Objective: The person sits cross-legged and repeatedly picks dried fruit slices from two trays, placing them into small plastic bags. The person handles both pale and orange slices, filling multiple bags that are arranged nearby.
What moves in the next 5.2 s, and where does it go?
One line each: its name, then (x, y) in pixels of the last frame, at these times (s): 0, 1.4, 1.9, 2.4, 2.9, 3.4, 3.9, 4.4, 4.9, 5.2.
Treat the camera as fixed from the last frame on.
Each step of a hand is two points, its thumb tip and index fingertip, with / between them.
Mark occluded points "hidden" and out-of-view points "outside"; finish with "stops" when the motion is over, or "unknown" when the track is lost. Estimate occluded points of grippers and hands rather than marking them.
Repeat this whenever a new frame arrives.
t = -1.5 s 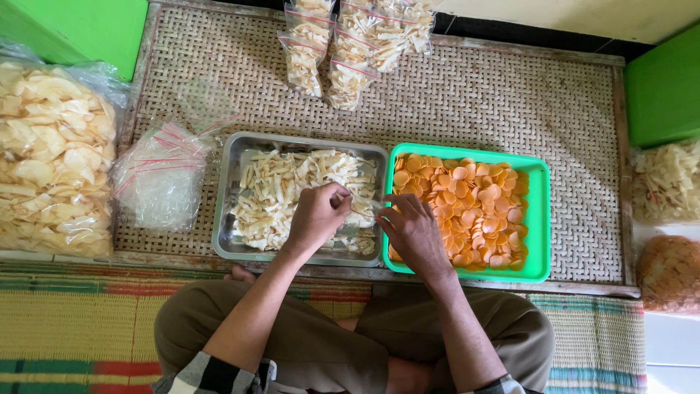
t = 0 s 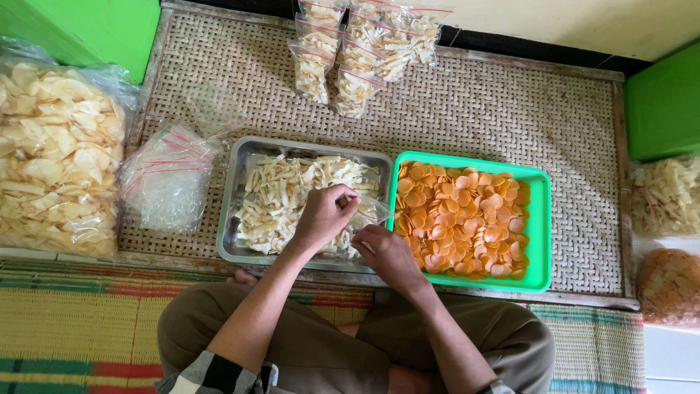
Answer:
right hand: (354, 244)/(353, 244) (379, 213)/(370, 211) (374, 214)/(373, 215) (387, 212)/(391, 210) (362, 249)/(359, 236) (360, 249)/(362, 249) (387, 214)/(389, 210) (378, 210)/(383, 211) (378, 215)/(375, 212) (374, 225)/(372, 219)

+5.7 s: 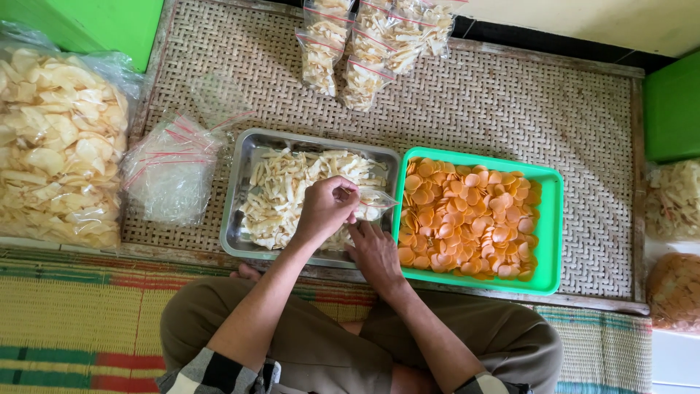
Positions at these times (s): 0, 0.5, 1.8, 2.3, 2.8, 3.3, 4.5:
right hand: (345, 247)/(350, 228) (349, 245)/(357, 244) (378, 204)/(383, 207) (383, 210)/(385, 208) (384, 226)/(385, 230) (387, 228)/(389, 226) (359, 241)/(356, 243)

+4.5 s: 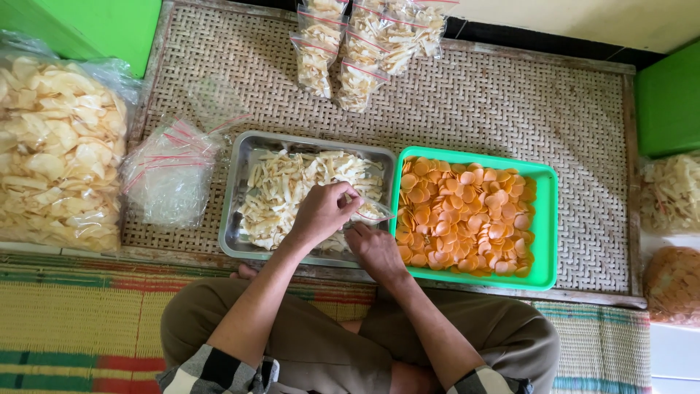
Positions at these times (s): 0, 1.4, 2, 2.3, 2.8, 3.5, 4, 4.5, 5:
right hand: (355, 240)/(353, 242) (379, 207)/(373, 204) (339, 248)/(345, 235) (343, 245)/(344, 238) (357, 244)/(359, 241) (389, 218)/(393, 218) (377, 224)/(384, 213) (389, 219)/(389, 218) (348, 254)/(347, 241)

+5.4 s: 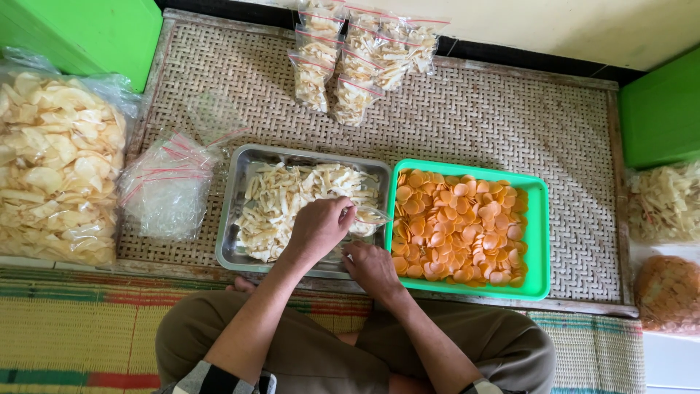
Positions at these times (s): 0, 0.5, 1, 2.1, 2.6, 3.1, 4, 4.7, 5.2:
left hand: (353, 210)/(352, 212) (355, 213)/(354, 215) (359, 215)/(359, 218) (356, 212)/(352, 215) (355, 210)/(351, 217) (351, 210)/(347, 217) (350, 217)/(349, 218) (354, 219)/(352, 222) (359, 229)/(361, 223)
right hand: (344, 258)/(346, 257) (375, 241)/(373, 235) (377, 219)/(379, 216) (374, 257)/(371, 246) (356, 253)/(360, 256) (344, 254)/(347, 252) (384, 223)/(384, 222) (368, 224)/(369, 222) (368, 223)/(368, 224)

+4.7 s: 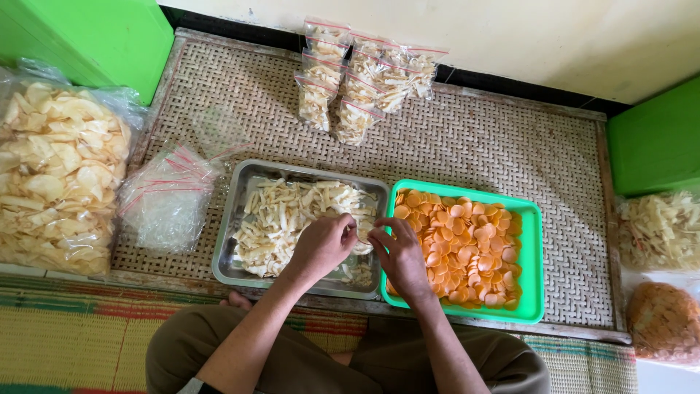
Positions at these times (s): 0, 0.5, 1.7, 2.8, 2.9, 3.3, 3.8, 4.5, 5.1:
right hand: (368, 237)/(369, 236) (368, 237)/(368, 238) (376, 259)/(376, 254) (372, 261)/(371, 254) (382, 237)/(385, 233) (369, 231)/(371, 231) (389, 256)/(385, 248) (362, 265)/(362, 267) (377, 248)/(377, 243)

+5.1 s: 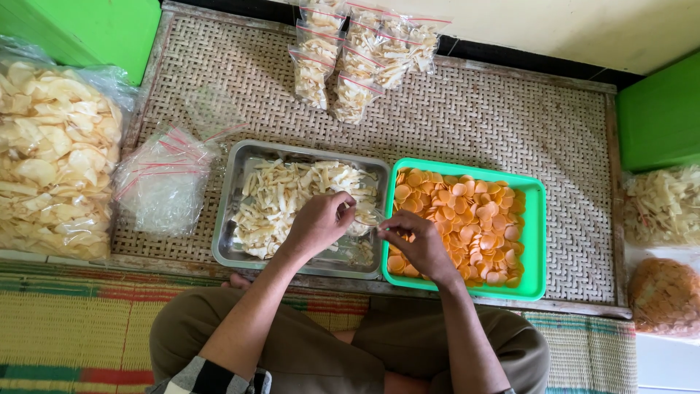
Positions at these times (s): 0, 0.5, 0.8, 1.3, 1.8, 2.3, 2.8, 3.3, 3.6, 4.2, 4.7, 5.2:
right hand: (376, 235)/(377, 230) (369, 222)/(370, 220) (366, 220)/(367, 221) (388, 247)/(388, 239) (370, 247)/(372, 248) (368, 251)/(370, 250) (376, 224)/(384, 219) (370, 220)/(372, 219) (384, 221)/(379, 218) (336, 253)/(339, 252) (359, 261)/(357, 258) (386, 224)/(388, 224)

